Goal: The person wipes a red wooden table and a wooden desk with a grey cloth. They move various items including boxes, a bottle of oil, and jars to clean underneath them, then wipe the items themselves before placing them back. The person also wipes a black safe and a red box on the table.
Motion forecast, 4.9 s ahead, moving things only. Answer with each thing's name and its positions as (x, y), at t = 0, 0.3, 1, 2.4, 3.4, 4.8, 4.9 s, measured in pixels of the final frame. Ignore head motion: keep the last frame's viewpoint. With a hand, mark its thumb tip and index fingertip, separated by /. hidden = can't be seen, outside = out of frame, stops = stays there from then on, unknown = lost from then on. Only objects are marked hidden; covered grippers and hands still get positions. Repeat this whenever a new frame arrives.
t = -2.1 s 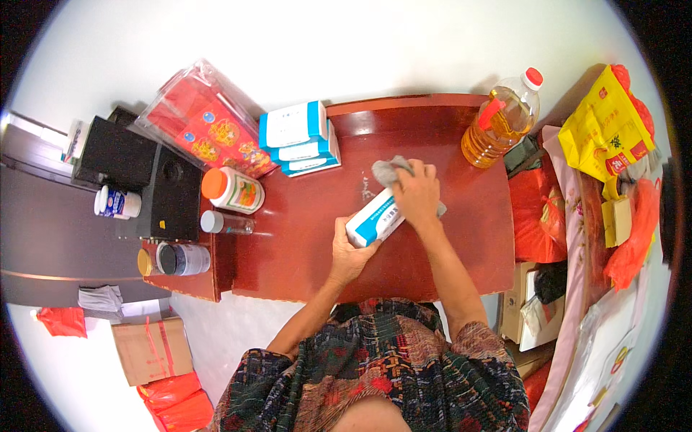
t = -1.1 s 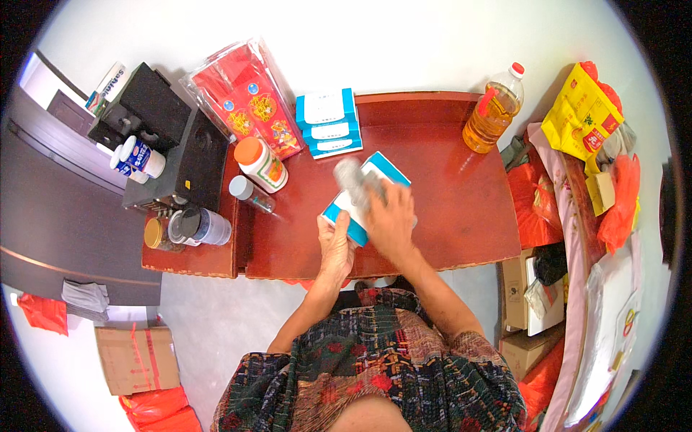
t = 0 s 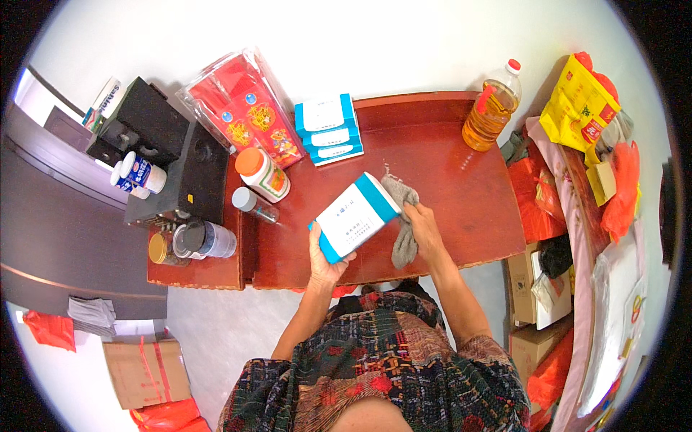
grey cloth: (403, 218) (398, 203) (360, 234) (392, 217) (343, 222) (402, 153) (409, 154)
blue and white tissue box: (354, 217) (366, 203) (347, 228) (332, 215) (336, 239) (319, 199) (317, 187)
left hand: (313, 222)/(337, 214) (346, 223)/(348, 215) (323, 214)/(358, 211) (295, 200)/(320, 192) (328, 225)/(348, 218) (330, 222)/(309, 182) (326, 212)/(307, 170)
right hand: (405, 203)/(397, 209) (381, 201)/(390, 189) (359, 250)/(355, 227) (388, 233)/(394, 212) (350, 244)/(350, 229) (393, 154)/(391, 142) (400, 153)/(399, 142)

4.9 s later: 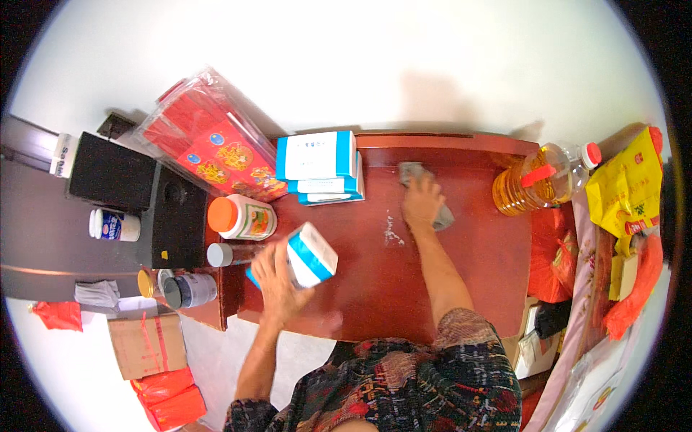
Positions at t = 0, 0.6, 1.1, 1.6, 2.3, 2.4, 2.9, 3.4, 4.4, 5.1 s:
grey cloth: (424, 194) (448, 239) (458, 196) (411, 197) (484, 317) (440, 305) (407, 278) (507, 240) (551, 163) (515, 279)
blue and white tissue box: (296, 259) (306, 136) stops
oil bottle with red cap: (540, 180) (540, 180) (540, 180) (540, 180) (540, 180) (540, 180) (540, 180) (540, 180) (538, 183) (463, 293)
left hand: (306, 282)/(284, 241) (306, 165)/(318, 108) (303, 203)/(290, 165) (359, 292)/(345, 252) (363, 287)/(350, 248) (365, 281)/(349, 246) (364, 264)/(348, 240) (514, 209)/(501, 171) (536, 201)/(528, 194) (463, 315)/(447, 301)
right hand: (413, 191)/(416, 176) (428, 245)/(433, 228) (445, 188)/(457, 175) (398, 203)/(404, 181) (472, 305)/(489, 303) (425, 302)/(440, 292) (390, 284)/(391, 268) (498, 238)/(503, 225) (560, 158)/(548, 154) (510, 296)/(522, 259)

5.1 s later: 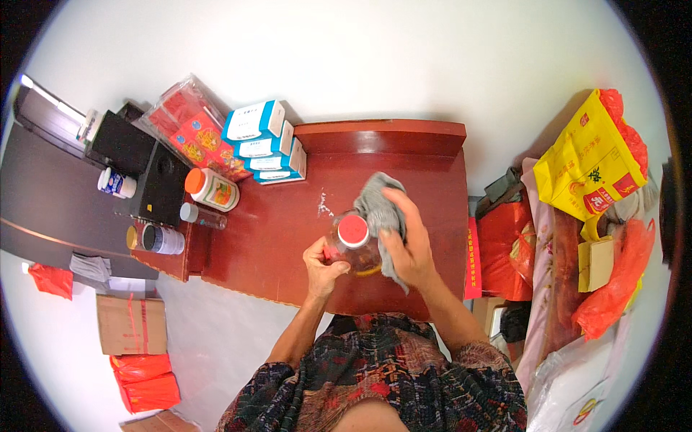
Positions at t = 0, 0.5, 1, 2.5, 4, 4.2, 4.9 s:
grey cloth: (384, 214) (381, 211) (349, 211) (373, 255) (418, 253) (393, 211) (372, 156)
left hand: (351, 257)/(343, 248) (364, 269)/(338, 265) (368, 286)/(346, 262) (312, 240)/(349, 243) (353, 270)/(324, 211) (372, 277)/(338, 210) (375, 273)/(335, 222)
right hand: (382, 232)/(388, 194) (379, 207)/(374, 200) (370, 220)/(355, 205) (348, 278)/(345, 268) (425, 261)/(448, 241) (403, 235)/(409, 219) (372, 148)/(377, 145)

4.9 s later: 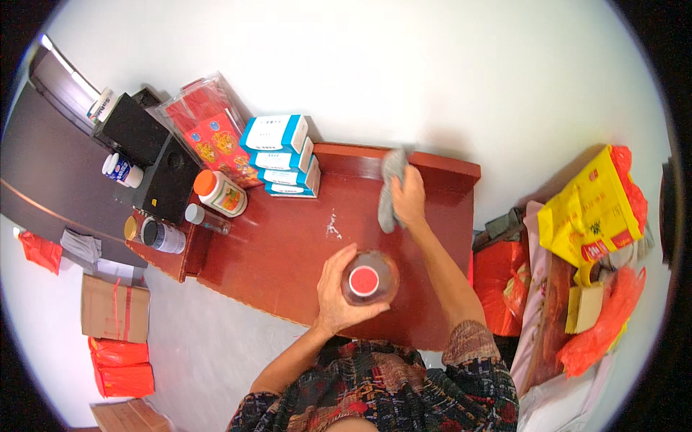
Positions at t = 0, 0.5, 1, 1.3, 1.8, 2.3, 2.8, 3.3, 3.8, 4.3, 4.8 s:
grey cloth: (393, 186) (349, 147) (475, 168) (439, 216) (337, 194) (425, 208) (472, 208) (436, 231) (368, 197) (357, 228) (412, 272)
left hand: (387, 304)/(355, 251) (389, 315)/(356, 259) (381, 312)/(346, 257) (385, 312)/(350, 255) (387, 321)/(351, 266) (383, 323)/(352, 261) (380, 337)/(357, 275) (382, 338)/(357, 276) (386, 320)/(349, 261) (387, 318)/(351, 259) (380, 292)/(344, 237)
right hand: (393, 178)/(399, 175) (348, 164)/(343, 154) (468, 184)/(472, 173) (430, 220)/(433, 218) (330, 198)/(328, 187) (425, 210)/(432, 197) (469, 203)/(478, 189) (425, 245)/(437, 226) (361, 211)/(359, 194) (359, 245)/(350, 233) (406, 294)/(403, 278)

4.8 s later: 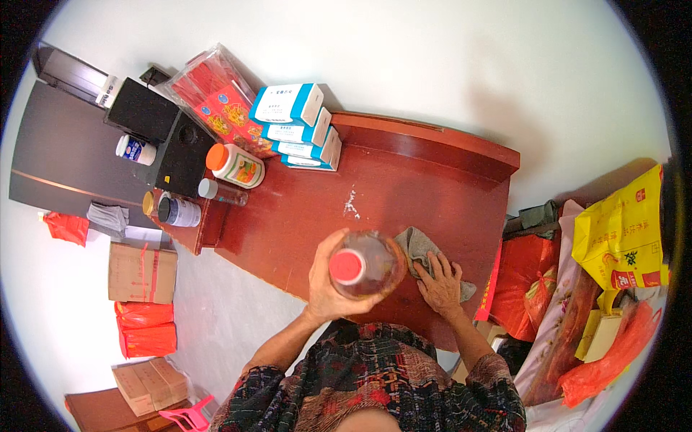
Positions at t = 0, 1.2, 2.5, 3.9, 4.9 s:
grey cloth: (429, 260) (471, 199) (478, 206) (331, 284) (341, 253)
oil bottle with red cap: (367, 266) (350, 136) stops
left hand: (380, 294)/(345, 232) (346, 163)/(297, 121) (305, 253)/(282, 241) (310, 241)/(289, 227) (313, 257)/(289, 243)
right hand: (420, 282)/(418, 266) (457, 200)/(466, 182) (469, 213)/(471, 196) (324, 295)/(327, 282) (339, 271)/(343, 252)

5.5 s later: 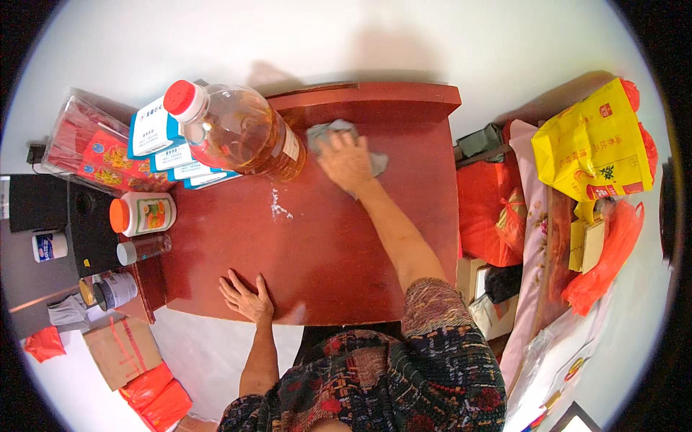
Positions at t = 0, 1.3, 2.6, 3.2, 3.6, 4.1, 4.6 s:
grey cloth: (342, 146) (228, 230) (388, 277) (368, 280) (282, 276) (215, 216) (209, 225)
right hand: (326, 158)/(327, 139) (219, 248)/(218, 228) (370, 297)/(372, 280) (354, 299)/(355, 282) (280, 302)/(270, 284) (209, 236)/(202, 217) (207, 245)/(198, 230)

